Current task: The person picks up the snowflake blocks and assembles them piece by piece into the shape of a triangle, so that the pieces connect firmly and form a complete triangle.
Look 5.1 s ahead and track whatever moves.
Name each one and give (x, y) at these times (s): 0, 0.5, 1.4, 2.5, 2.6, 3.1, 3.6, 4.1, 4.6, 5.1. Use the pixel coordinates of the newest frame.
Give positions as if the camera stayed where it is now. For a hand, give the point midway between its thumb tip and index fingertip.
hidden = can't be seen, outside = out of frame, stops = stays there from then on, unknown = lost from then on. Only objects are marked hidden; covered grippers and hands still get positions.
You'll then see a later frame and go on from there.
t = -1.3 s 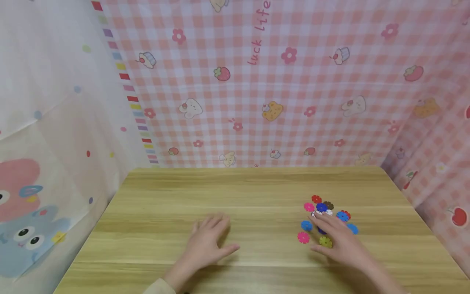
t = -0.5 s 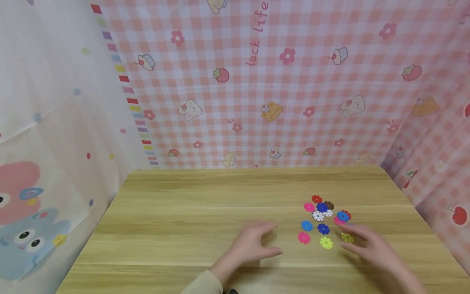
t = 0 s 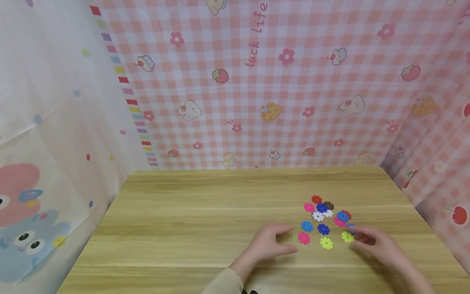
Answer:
pink snowflake block: (304, 238) (304, 238) (305, 242) (304, 245) (304, 245) (300, 244) (285, 239) (260, 238) (255, 238) (255, 235)
yellow snowflake block: (347, 237) (347, 237) (348, 238) (347, 241) (347, 241) (349, 241) (351, 240) (342, 236) (292, 234) (268, 234)
left hand: (292, 233) (298, 232) (301, 237) (299, 240) (299, 240) (295, 236) (281, 231) (258, 232) (253, 231) (251, 230)
right hand: (342, 232) (342, 231) (343, 234) (341, 236) (341, 236) (344, 236) (347, 233) (336, 230) (291, 229) (268, 229)

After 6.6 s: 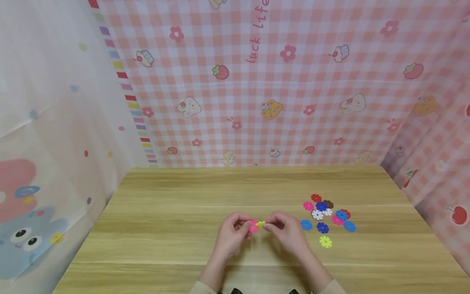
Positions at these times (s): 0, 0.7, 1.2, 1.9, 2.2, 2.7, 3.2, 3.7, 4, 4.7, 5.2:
pink snowflake block: (252, 226) (248, 225) (244, 223) (241, 223) (240, 223) (239, 224) (238, 222) (239, 224) stops
yellow snowflake block: (261, 224) (257, 223) (254, 222) (253, 222) (252, 222) (251, 223) (249, 222) (251, 224) stops
blue snowflake block: (350, 226) (350, 226) (350, 226) (350, 226) (350, 226) (350, 226) (349, 226) (351, 227) (352, 226) (332, 226) (283, 228)
right hand: (262, 221) (260, 220) (276, 217) (315, 222) (326, 222) (343, 220) (344, 221) (343, 223) (345, 222) (326, 221) (281, 223)

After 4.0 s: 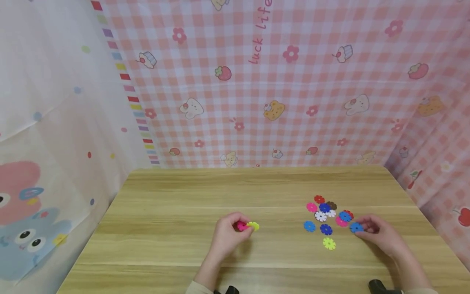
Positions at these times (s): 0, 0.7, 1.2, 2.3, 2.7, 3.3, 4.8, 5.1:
pink snowflake block: (242, 226) (241, 227) (243, 227) (246, 230) (248, 231) (249, 233) (241, 232) (240, 232)
yellow snowflake block: (253, 225) (253, 226) (255, 226) (258, 229) (259, 229) (260, 232) (248, 228) (248, 228)
blue snowflake block: (356, 228) (336, 228) (286, 230) (269, 231) (270, 233) (270, 235) (257, 229) (257, 228)
left hand: (251, 223) (250, 224) (252, 225) (256, 227) (257, 228) (259, 231) (257, 224) (257, 225)
right hand: (348, 224) (329, 223) (284, 224) (267, 226) (268, 227) (268, 229) (268, 220) (291, 219)

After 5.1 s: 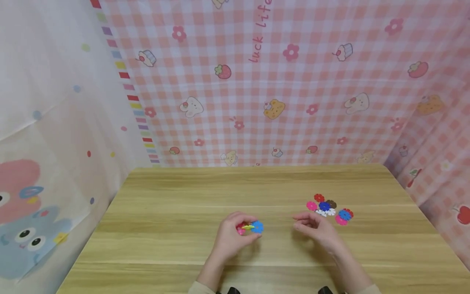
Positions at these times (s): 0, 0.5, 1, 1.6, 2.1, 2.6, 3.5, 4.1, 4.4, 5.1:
blue snowflake block: (344, 215) (344, 215) (344, 215) (344, 215) (345, 215) (350, 215) (316, 218) (280, 228) (276, 227) (272, 228)
right hand: (291, 218) (329, 213) (344, 210) (339, 210) (338, 212) (342, 212) (310, 215) (278, 224) (274, 225) (271, 226)

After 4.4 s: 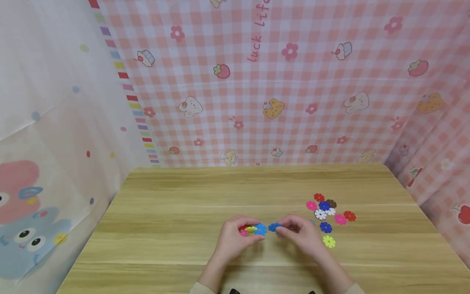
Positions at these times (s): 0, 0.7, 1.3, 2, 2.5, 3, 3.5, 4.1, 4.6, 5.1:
pink snowflake block: (244, 231) (244, 232) (244, 230) (242, 231) (239, 231) (237, 228) stops
yellow snowflake block: (251, 229) (252, 230) (250, 228) (247, 229) (244, 230) (242, 229) stops
blue snowflake block: (261, 229) (261, 230) (260, 228) (256, 229) (253, 228) (248, 226) stops
blue snowflake block: (275, 227) (271, 228) (269, 225) (264, 225) (260, 226) (257, 224) stops
right hand: (273, 225) (270, 226) (268, 223) (266, 222) (274, 219) (312, 214) (340, 213) (347, 211) (342, 211) (346, 215)

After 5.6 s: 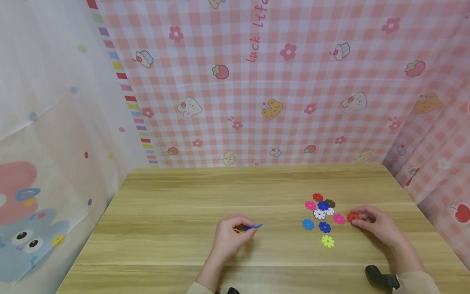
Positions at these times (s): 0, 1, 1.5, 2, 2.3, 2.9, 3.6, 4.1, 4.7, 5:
pink snowflake block: (236, 229) (237, 230) hidden hidden hidden hidden hidden (240, 196) (251, 191) (252, 191)
yellow snowflake block: (241, 231) hidden hidden hidden hidden hidden hidden (246, 201) (253, 198) (253, 198)
blue snowflake block: hidden hidden (253, 237) (253, 237) hidden hidden (250, 220) (252, 207) stops
blue snowflake block: (256, 226) (256, 226) (259, 229) (259, 231) (260, 231) (258, 230) (258, 226) (258, 214) stops
red snowflake block: (353, 217) (282, 223) (269, 225) (269, 227) (269, 227) (266, 228) (265, 231) (264, 220) (255, 223) (255, 224)
left hand: (254, 224) (254, 225) (257, 227) (257, 228) (258, 228) (255, 227) (248, 217) (258, 220) stops
right hand: (344, 213) (278, 218) (265, 221) (264, 222) (265, 223) (261, 225) (264, 224) (265, 215) (258, 217) (257, 216)

